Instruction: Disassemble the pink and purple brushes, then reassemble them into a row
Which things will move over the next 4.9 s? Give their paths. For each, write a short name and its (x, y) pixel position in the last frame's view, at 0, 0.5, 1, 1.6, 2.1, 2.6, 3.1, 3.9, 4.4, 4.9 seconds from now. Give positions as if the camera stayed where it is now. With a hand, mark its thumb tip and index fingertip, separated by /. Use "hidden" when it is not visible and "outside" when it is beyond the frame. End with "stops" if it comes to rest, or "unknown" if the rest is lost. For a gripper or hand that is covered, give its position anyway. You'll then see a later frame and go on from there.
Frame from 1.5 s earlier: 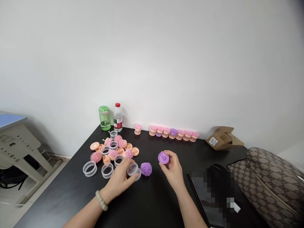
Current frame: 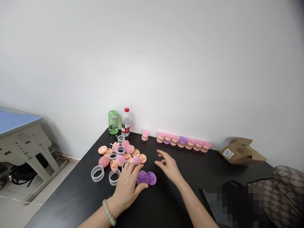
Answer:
pink brush head: (145, 133) (144, 133) (152, 159) (158, 183) (159, 186) (158, 185) (160, 186) (165, 176) (171, 189) (171, 189)
clear plastic brush body: (145, 136) (145, 146) (146, 161) (147, 183) (147, 184) (146, 184) (147, 184) (139, 173) (143, 182) (145, 189)
peach brush lid: (145, 139) (143, 149) (142, 163) hidden hidden hidden hidden (140, 182) (151, 182) (152, 191)
left hand: (147, 184)/(145, 167) (144, 182)/(143, 165) (146, 183)/(142, 162) (146, 186)/(147, 179) (147, 189)/(147, 182) (146, 186)/(147, 180) (148, 189)/(147, 181) (142, 178)/(139, 166) (152, 196)/(146, 175) (149, 182)/(144, 188)
right hand: (156, 161)/(155, 151) (143, 136)/(144, 131) (147, 161)/(151, 151) (148, 191)/(151, 175) (145, 197)/(150, 174) (146, 197)/(150, 171) (147, 194)/(149, 177) (159, 179)/(161, 169) (152, 193)/(151, 172) (153, 196)/(148, 190)

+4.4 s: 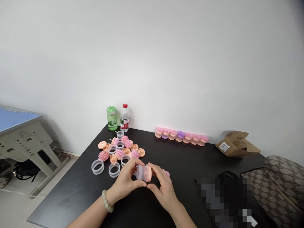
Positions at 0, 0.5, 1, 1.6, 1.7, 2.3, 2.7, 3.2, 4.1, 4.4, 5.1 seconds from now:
clear plastic brush body: (135, 175) (135, 175) (135, 175) hidden hidden hidden (122, 158) stops
purple brush lid: (149, 170) (149, 170) (149, 170) (149, 170) (149, 170) (142, 156) stops
purple brush head: (142, 168) (142, 168) (142, 168) (141, 164) (141, 163) (134, 154) stops
pink brush head: (166, 174) (166, 174) (166, 174) (163, 182) (160, 181) (146, 158) (149, 156) stops
clear plastic brush body: (141, 172) (142, 179) (143, 187) (143, 186) (143, 184) (137, 167) hidden hidden (124, 169) stops
peach brush lid: (148, 173) (149, 181) (175, 164) (158, 168) (157, 168) (146, 151) stops
pink brush head: (160, 130) (160, 130) (160, 130) (160, 130) (160, 130) (160, 130) (160, 130) (157, 132) (151, 171) stops
peach brush lid: (158, 136) (158, 136) (158, 136) (158, 136) (158, 136) (158, 136) (158, 136) (155, 138) (145, 162) (139, 177) (140, 178)
left hand: (149, 185)/(144, 167) (147, 173)/(142, 178) (146, 196)/(147, 181) (143, 202)/(152, 179) (142, 198)/(151, 177) (133, 169)/(141, 161) (137, 172)/(142, 160) (137, 170)/(143, 161) (143, 177)/(145, 171) (145, 180)/(143, 174) (144, 182)/(144, 175)
right hand: (149, 183)/(149, 164) (150, 185)/(145, 180) (173, 167)/(179, 167) (165, 194)/(157, 166) (159, 191)/(154, 164) (141, 162)/(143, 146) (148, 155)/(149, 140) (154, 133)/(156, 130) (146, 174)/(147, 168) (144, 187)/(145, 165) (146, 182)/(147, 163)

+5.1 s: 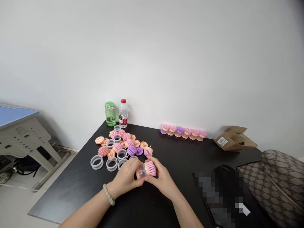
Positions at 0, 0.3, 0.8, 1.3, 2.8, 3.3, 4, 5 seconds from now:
pink brush head: (150, 168) (152, 179) (154, 166) hidden (144, 159) stops
clear plastic brush body: (143, 171) (144, 181) (133, 159) (140, 163) (140, 169) hidden hidden hidden
peach brush lid: (138, 173) (138, 185) (131, 167) (144, 169) (153, 165) stops
pink brush head: (165, 127) (165, 127) (165, 127) (165, 127) (165, 127) (164, 127) (164, 139) (147, 169)
clear plastic brush body: hidden hidden hidden hidden hidden hidden (161, 139) (139, 171)
purple brush lid: (163, 132) (163, 132) (163, 132) (163, 132) (163, 132) (162, 131) (158, 140) (136, 172)
left hand: (143, 176)/(142, 170) (144, 178)/(142, 180) (128, 162)/(134, 147) (143, 171)/(135, 166) (140, 173)/(146, 162) (139, 172)/(147, 162) (139, 175)/(148, 164) (143, 174)/(141, 167)
right hand: (145, 177)/(146, 158) (145, 193)/(146, 174) (151, 171)/(151, 162) (145, 170)/(143, 160) (152, 165)/(152, 162) (164, 133)/(165, 126) (161, 141)/(163, 137) (141, 179)/(145, 158)

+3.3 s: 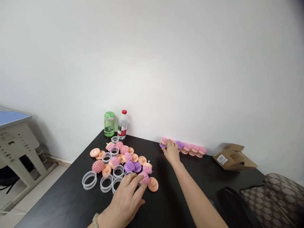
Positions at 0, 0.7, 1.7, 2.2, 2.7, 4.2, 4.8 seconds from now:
pink brush head: (164, 141) (164, 155) (148, 194) (151, 194) (153, 197) (163, 183) (163, 183)
clear plastic brush body: hidden (161, 155) (138, 194) (140, 194) stops
purple brush lid: (162, 146) (158, 155) (135, 197) (138, 198) (136, 198) (149, 195) (178, 184)
left hand: (137, 195)/(148, 183) (138, 198)/(149, 185) (143, 197)/(141, 189) (146, 198)/(144, 190) (145, 199)/(142, 190) (147, 205)/(143, 188) (145, 199)/(141, 191)
right hand: (164, 148)/(165, 140) (161, 156)/(163, 152) (140, 205)/(145, 178) (143, 203)/(144, 181) (147, 205)/(144, 185) (147, 203)/(144, 183) (172, 186)/(179, 179)

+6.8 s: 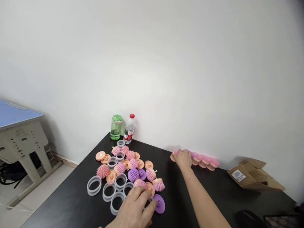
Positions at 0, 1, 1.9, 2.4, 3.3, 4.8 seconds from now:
pink brush head: (176, 153) (162, 220) outside outside (170, 225) (176, 215)
clear plastic brush body: hidden (149, 209) (151, 215) (150, 216) (151, 208) (144, 206)
peach brush lid: (173, 158) hidden hidden hidden hidden (145, 226)
left hand: (148, 212)/(156, 201) (157, 220)/(154, 202) (157, 224)/(156, 209) (156, 222)/(155, 210) (152, 212)/(154, 202) (146, 216)/(147, 199)
right hand: (175, 153)/(179, 152) (155, 213)/(154, 196) (154, 223)/(155, 195) (156, 227)/(155, 205) (155, 219)/(156, 199) (172, 218)/(169, 204)

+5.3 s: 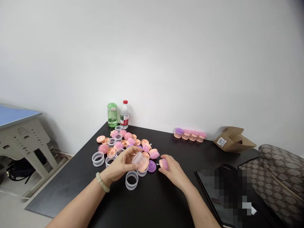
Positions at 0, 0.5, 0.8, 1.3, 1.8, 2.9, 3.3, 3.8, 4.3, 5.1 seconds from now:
pink brush head: hidden hidden hidden (137, 156) hidden hidden (131, 148) stops
pink brush head: (154, 153) (154, 153) (154, 153) (154, 153) (154, 153) (147, 140) stops
purple brush lid: (151, 166) (151, 166) (151, 166) (151, 166) (151, 166) (147, 153) (146, 150) stops
pink brush head: (163, 164) (165, 163) (165, 163) (164, 163) (164, 164) (154, 149) (151, 145) stops
clear plastic brush body: (138, 160) (142, 165) (143, 165) (145, 187) (146, 164) (140, 151) stops
peach brush lid: (143, 165) (148, 167) (153, 167) (155, 182) (152, 179) (143, 168) (140, 164) hidden hidden hidden
purple brush with peach lid: (179, 133) (179, 133) (179, 133) (179, 133) (179, 133) (179, 133) (179, 133) (176, 132) (177, 136) (149, 167)
left hand: (142, 166)/(142, 152) (147, 178)/(147, 160) (145, 170)/(142, 161) (149, 203)/(148, 181) (137, 178)/(146, 166) (141, 168)/(141, 159) (142, 178)/(143, 157) (148, 190)/(153, 170) (146, 188)/(151, 168) (148, 171)/(149, 163)
right hand: (163, 167)/(160, 158) (147, 170)/(145, 158) (150, 172)/(152, 162) (157, 196)/(156, 182) (160, 180)/(156, 162) (145, 161)/(145, 140) (146, 149)/(151, 136) (174, 134)/(178, 128) (177, 138)/(176, 134) (151, 166)/(150, 159)

